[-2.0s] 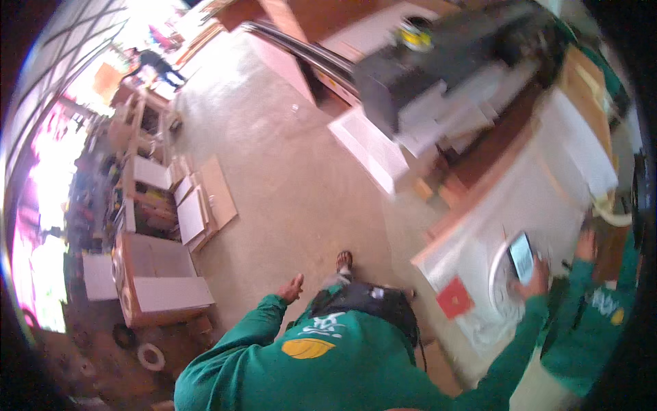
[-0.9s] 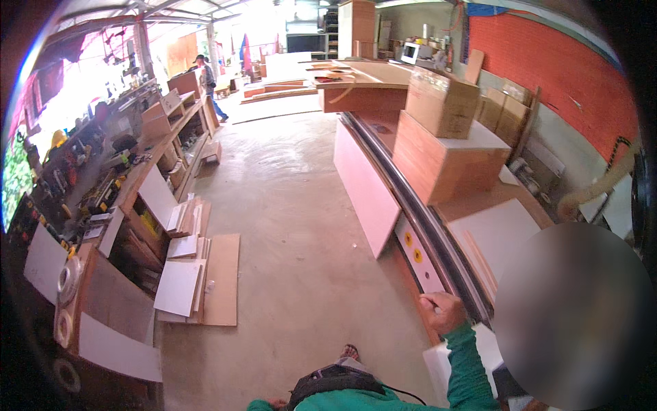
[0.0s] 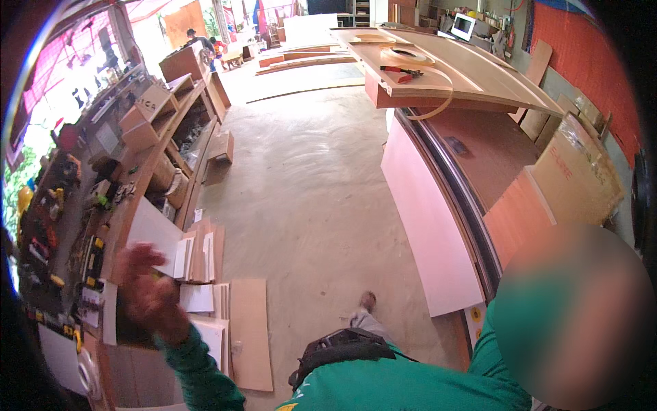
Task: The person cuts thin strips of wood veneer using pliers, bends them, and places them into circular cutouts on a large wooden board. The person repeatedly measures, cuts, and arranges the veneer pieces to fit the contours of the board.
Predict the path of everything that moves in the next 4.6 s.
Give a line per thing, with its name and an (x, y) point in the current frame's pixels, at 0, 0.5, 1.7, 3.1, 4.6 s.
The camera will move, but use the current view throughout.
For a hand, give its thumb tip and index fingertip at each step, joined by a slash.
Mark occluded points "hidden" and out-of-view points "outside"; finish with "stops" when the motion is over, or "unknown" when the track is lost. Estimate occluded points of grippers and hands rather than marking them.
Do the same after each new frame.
long thin veneer strip: (436, 98) (436, 98) (436, 98) (426, 72) (408, 59)
left hand: (154, 277)/(137, 251) (266, 89)/(250, 71) (314, 25)/(319, 17) (377, 49)/(377, 48) (379, 30)/(381, 31)

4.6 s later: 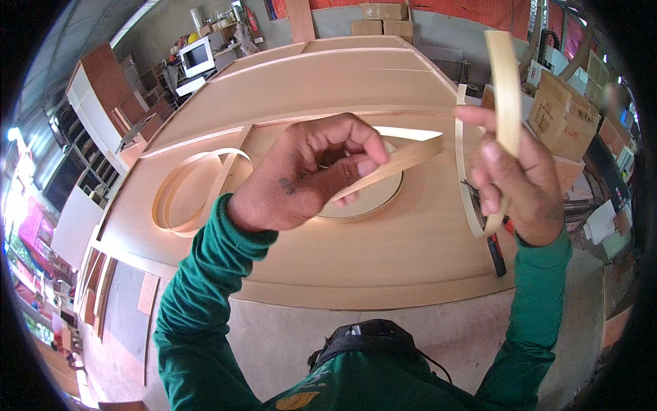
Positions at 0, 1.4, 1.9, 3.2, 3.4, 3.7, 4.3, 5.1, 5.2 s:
roll of veneer edge banding: (359, 185) (354, 170) (352, 174) (342, 166) (341, 166) (342, 166) (340, 166) (328, 173) (327, 172)
long thin veneer strip: (395, 164) hidden hidden hidden hidden (36, 115) (30, 116) (49, 158) (51, 165)
right hand: (491, 141)/(464, 118) (549, 45)/(431, 17) outside (100, 140)/(122, 125) (92, 143)/(113, 133) (104, 135)/(121, 139) (97, 134)/(108, 136) (94, 152)/(100, 133) (105, 153)/(112, 141)

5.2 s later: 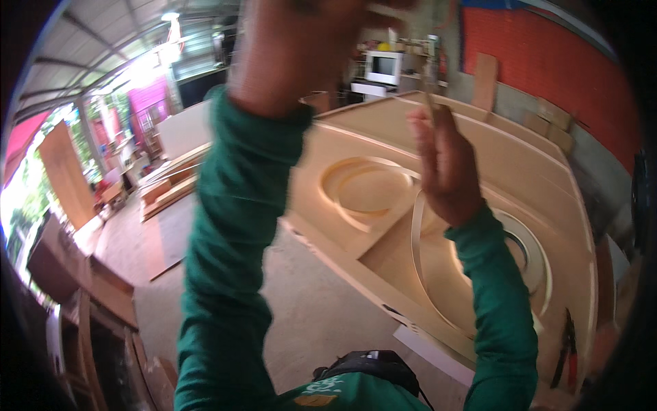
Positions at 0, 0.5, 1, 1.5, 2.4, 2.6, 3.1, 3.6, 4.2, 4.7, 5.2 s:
roll of veneer edge banding: (511, 255) (513, 249) (512, 252) (507, 253) (506, 252) (506, 253) (512, 259) (528, 268) (532, 274) (529, 273) (526, 273)
long thin veneer strip: (428, 92) (363, 132) (362, 231) (357, 269) (349, 289) (353, 299) (407, 337) (451, 382) (478, 388) (472, 391) (468, 397)
left hand: outside outside (148, 121)/(149, 99) (146, 161)/(146, 147) (141, 182)/(140, 172) (158, 202)/(160, 193) (386, 335)/(400, 307) (453, 386)/(453, 388) (468, 397)/(457, 403) (462, 401)/(453, 404) (458, 407)/(454, 402)
right hand: (415, 123)/(419, 117) (421, 212)/(421, 201) (470, 281)/(482, 277) (475, 304)/(495, 297) (487, 312)/(485, 313) (481, 317)/(479, 318) (441, 341)/(439, 338) (464, 384)/(467, 380) (491, 383)/(491, 367) (489, 385)/(488, 383) (480, 395)/(480, 391)

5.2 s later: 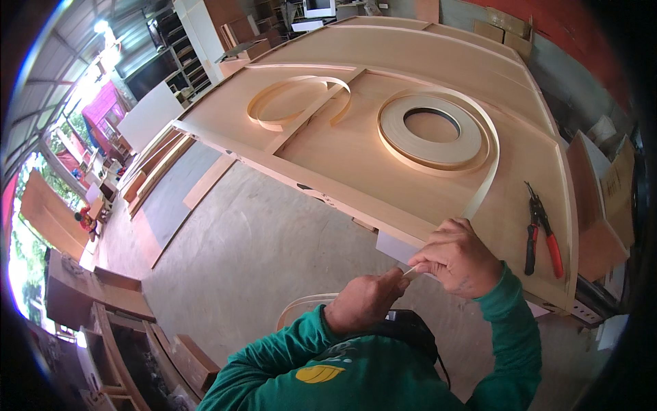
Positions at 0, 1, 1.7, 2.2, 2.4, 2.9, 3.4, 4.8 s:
red-handled snips: (538, 220) (538, 220) (537, 217) (537, 214) (548, 219) (485, 293) (399, 291) (387, 277)
roll of veneer edge banding: (431, 127) (454, 130) (436, 128) (440, 130) (439, 130) (427, 130) (395, 122) (389, 126)
long thin veneer strip: (409, 274) (393, 257) (411, 248) (403, 242) (406, 240) (394, 234) (362, 231) (360, 234)
left hand: (404, 288)/(400, 284) (389, 264)/(388, 276) (411, 249)/(408, 267) (401, 244)/(401, 260) (403, 241)/(402, 259) (392, 236)/(388, 254) (356, 231)/(355, 248) (354, 237)/(358, 246)
right hand: (420, 270)/(418, 265) (529, 227)/(558, 207) (523, 254)/(560, 230) (525, 247)/(550, 239) (547, 243)/(559, 230) (466, 353)/(473, 311) (387, 335)/(404, 300) (378, 318)/(397, 284)

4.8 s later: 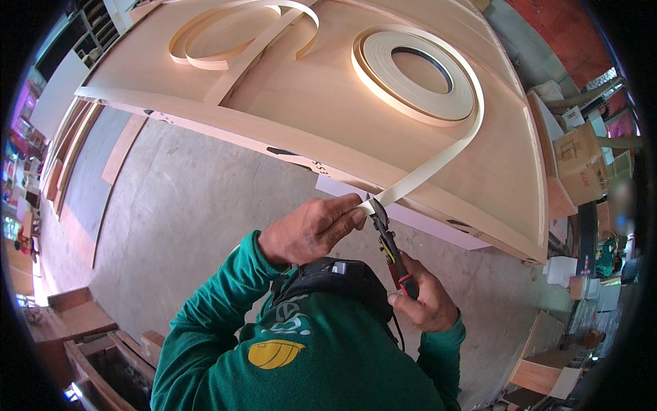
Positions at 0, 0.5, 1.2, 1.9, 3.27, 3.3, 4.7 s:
red-handled snips: (390, 250) (388, 247) (391, 243) (392, 249) (524, 153) (523, 154) (505, 159)
long thin veneer strip: (364, 209) (362, 208) (362, 207) (360, 208) (164, 257) (165, 255) (116, 232)
left hand: (361, 216)/(360, 222) (358, 214)/(356, 222) (361, 213)/(358, 219) (360, 210)/(357, 221) (219, 171)/(236, 168) (219, 171)/(235, 169) (228, 154)/(234, 163)
right hand: (393, 298)/(397, 253) (390, 290)/(400, 251) (392, 285)/(402, 252) (388, 289)/(401, 260) (535, 169)/(523, 157) (533, 169)/(522, 157) (506, 161)/(509, 177)

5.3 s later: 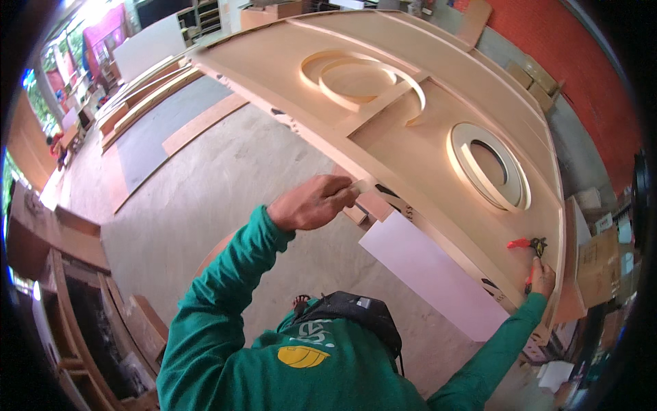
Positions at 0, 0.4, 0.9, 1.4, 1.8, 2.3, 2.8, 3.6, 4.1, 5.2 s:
red-handled snips: (534, 250) (531, 250) (532, 249) (531, 252) (534, 251) (539, 249) (539, 247) (529, 236) stops
roll of veneer edge banding: (488, 164) (488, 164) (488, 164) (488, 164) (488, 164) (488, 164) (499, 171) (532, 181) (544, 206) (542, 207)
long thin veneer strip: (357, 188) (277, 133) outside (329, 111) (346, 64) (392, 82) stops
left hand: (358, 188)/(346, 202) (306, 136)/(284, 152) (386, 42)/(389, 32) (411, 53)/(425, 58) (394, 4)/(403, 14) (424, 89)/(435, 96) (487, 198)/(490, 191) (536, 295)/(552, 263) (539, 305)/(551, 292) (526, 268)/(524, 263)
right hand: (536, 257)/(533, 271) (534, 259)/(529, 272) (533, 262)/(529, 274) (532, 266)/(529, 276) (533, 268)/(531, 278) (527, 266)/(527, 278) (528, 262)/(528, 272) (549, 266)/(556, 251) (567, 284)/(574, 280) (547, 261)/(549, 254)

